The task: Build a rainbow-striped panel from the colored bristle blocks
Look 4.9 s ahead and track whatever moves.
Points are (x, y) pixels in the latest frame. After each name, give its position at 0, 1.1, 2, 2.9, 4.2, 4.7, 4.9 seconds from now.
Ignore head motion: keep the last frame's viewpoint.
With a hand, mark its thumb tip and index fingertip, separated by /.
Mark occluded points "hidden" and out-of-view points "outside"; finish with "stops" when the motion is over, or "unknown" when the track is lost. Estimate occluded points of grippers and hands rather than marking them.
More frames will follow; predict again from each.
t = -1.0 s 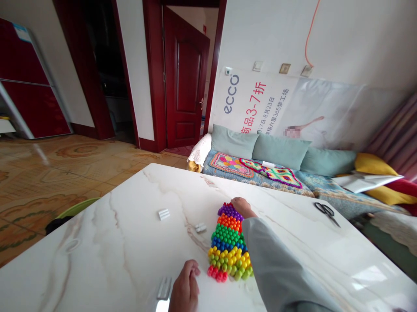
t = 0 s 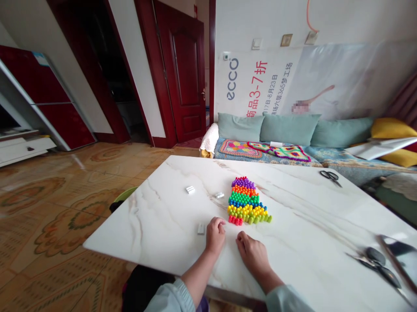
white bristle block: (219, 195) (216, 197) hidden (242, 241) (248, 225) stops
white bristle block: (190, 189) hidden hidden hidden hidden (237, 235) (241, 238)
left hand: (219, 227)/(225, 227) (217, 201)/(218, 196) (227, 247)/(236, 244) (235, 241)/(238, 239) (227, 232)/(232, 227) (234, 237)/(235, 231) (236, 240)/(239, 239)
right hand: (240, 240)/(240, 244) (241, 241)/(238, 241) (234, 245)/(233, 238) (245, 243)/(244, 236) (229, 254)/(224, 237) (240, 239)/(238, 236) (245, 241)/(243, 238)

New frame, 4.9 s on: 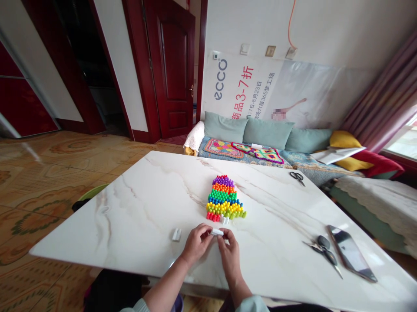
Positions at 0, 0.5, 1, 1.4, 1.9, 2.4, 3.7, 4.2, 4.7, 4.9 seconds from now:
white bristle block: (217, 232) (234, 223) stops
white bristle block: (176, 234) (176, 234) (176, 234) (180, 237) (206, 250) (244, 228) (242, 219) stops
left hand: (212, 234)/(214, 233) (213, 235)/(215, 236) (206, 231)/(210, 232) (171, 241)/(178, 234) (197, 252)/(204, 248) (204, 237)/(209, 234) stops
right hand: (220, 235)/(218, 232) (242, 224)/(237, 221) (237, 236)/(232, 226) (226, 247)/(224, 238) (208, 255)/(204, 247) (241, 229)/(242, 229) (249, 228)/(248, 214) (235, 230)/(234, 237) (222, 241)/(222, 249) (222, 242)/(222, 249)

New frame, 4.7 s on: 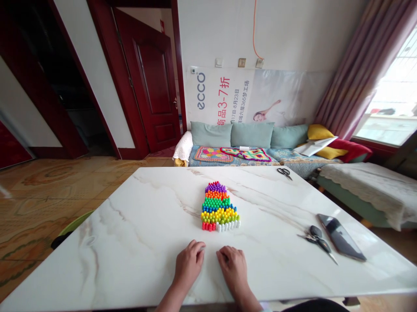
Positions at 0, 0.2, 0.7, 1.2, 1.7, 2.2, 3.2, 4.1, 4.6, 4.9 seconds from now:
bunch of colored bristle blocks: (218, 206) (218, 206) (218, 206) (218, 206) (218, 206) (217, 209) (191, 207) (195, 207) (182, 211) (180, 211)
left hand: (199, 251)/(205, 248) (199, 251)/(205, 248) (199, 251)/(205, 248) (198, 250)/(203, 246) (218, 227)/(205, 204) (219, 231)/(211, 209) (171, 222)/(167, 209) (217, 272)/(219, 244) (216, 268)/(221, 245) (214, 258)/(220, 244)
right hand: (220, 251)/(221, 260) (220, 251)/(220, 260) (220, 251)/(220, 260) (226, 249)/(225, 252) (239, 208)/(241, 201) (224, 216)/(226, 206) (179, 215)/(184, 205) (216, 198)/(217, 193) (191, 203)/(193, 197) (202, 189)/(203, 185)

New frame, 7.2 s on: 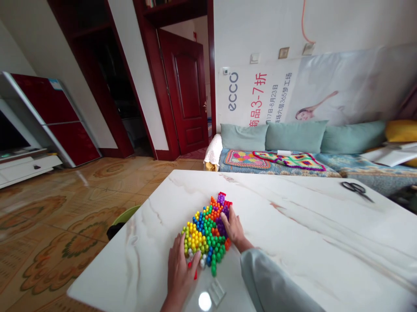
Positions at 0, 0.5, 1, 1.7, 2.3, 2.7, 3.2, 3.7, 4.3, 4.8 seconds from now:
bunch of colored bristle blocks: (207, 232) (206, 233) (208, 232) (228, 236) (237, 245) (237, 239) (235, 229) (238, 230) (232, 229) (235, 234)
left hand: (194, 250)/(184, 234) (194, 251)/(182, 233) (198, 229)/(188, 221) (231, 219)/(229, 212) outside/(202, 259) (229, 281)/(235, 252) (226, 210)/(224, 199) (230, 211)/(230, 199) (218, 208)/(213, 196) (223, 215)/(222, 209)
right hand: (224, 212)/(230, 206) (219, 197)/(220, 196) (220, 223)/(224, 212) (238, 219)/(239, 212) (262, 301)/(269, 258) (248, 286)/(242, 254) (251, 267)/(249, 239) (249, 268)/(246, 240) (250, 265)/(246, 242) (250, 264)/(246, 244)

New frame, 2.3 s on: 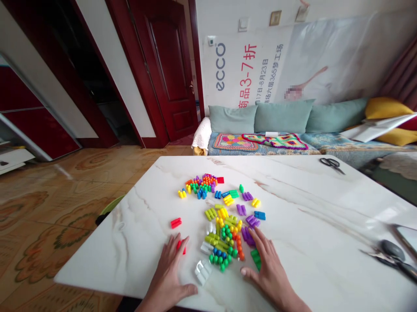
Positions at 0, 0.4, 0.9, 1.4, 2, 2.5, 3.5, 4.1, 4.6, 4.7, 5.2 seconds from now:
bunch of colored bristle blocks: (222, 222) (221, 217) (219, 208) (223, 209) (217, 209) (221, 213) (221, 216) (222, 214) (223, 214) (224, 215) (223, 217)
left hand: (195, 282)/(189, 237) (213, 252)/(219, 228) (211, 192)/(209, 181) (217, 192)/(217, 181) (204, 190)/(200, 180) (210, 197)/(209, 191) (195, 214)/(193, 197) (203, 207)/(203, 202) (221, 176)/(213, 173) (228, 181)/(220, 174) (226, 195)/(228, 191)
right hand: (242, 265)/(249, 230) (230, 254)/(224, 229) (233, 239)/(232, 215) (232, 240)/(229, 217) (233, 238)/(229, 219) (233, 236)/(229, 220) (233, 235)/(230, 223) (233, 236)/(230, 223) (233, 237)/(229, 221) (233, 237)/(229, 221) (233, 233)/(230, 223)

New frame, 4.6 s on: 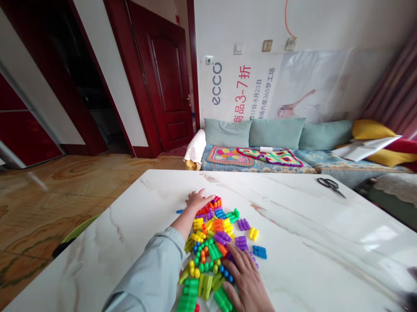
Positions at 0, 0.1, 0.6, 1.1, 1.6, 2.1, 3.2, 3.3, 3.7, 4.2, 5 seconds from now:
bunch of colored bristle blocks: (214, 244) (215, 246) (214, 256) (211, 255) (210, 255) (213, 247) (209, 257) stops
left hand: (213, 197)/(204, 191) (221, 203)/(212, 194) (217, 224)/(220, 218) outside/(195, 271) outside/(194, 263) outside/(195, 263) (199, 311)/(194, 266) (199, 311)/(194, 266) (197, 307)/(194, 266) (199, 309)/(193, 266) (195, 304)/(193, 265)
right hand: (225, 287)/(221, 261) (225, 286)/(221, 261) (225, 283)/(221, 264) (225, 281)/(222, 262) (237, 220)/(236, 214) (224, 192)/(225, 192) (248, 266)/(250, 248) (251, 274)/(252, 255) (255, 277)/(254, 259) (254, 277)/(253, 259) (247, 274)/(250, 256)

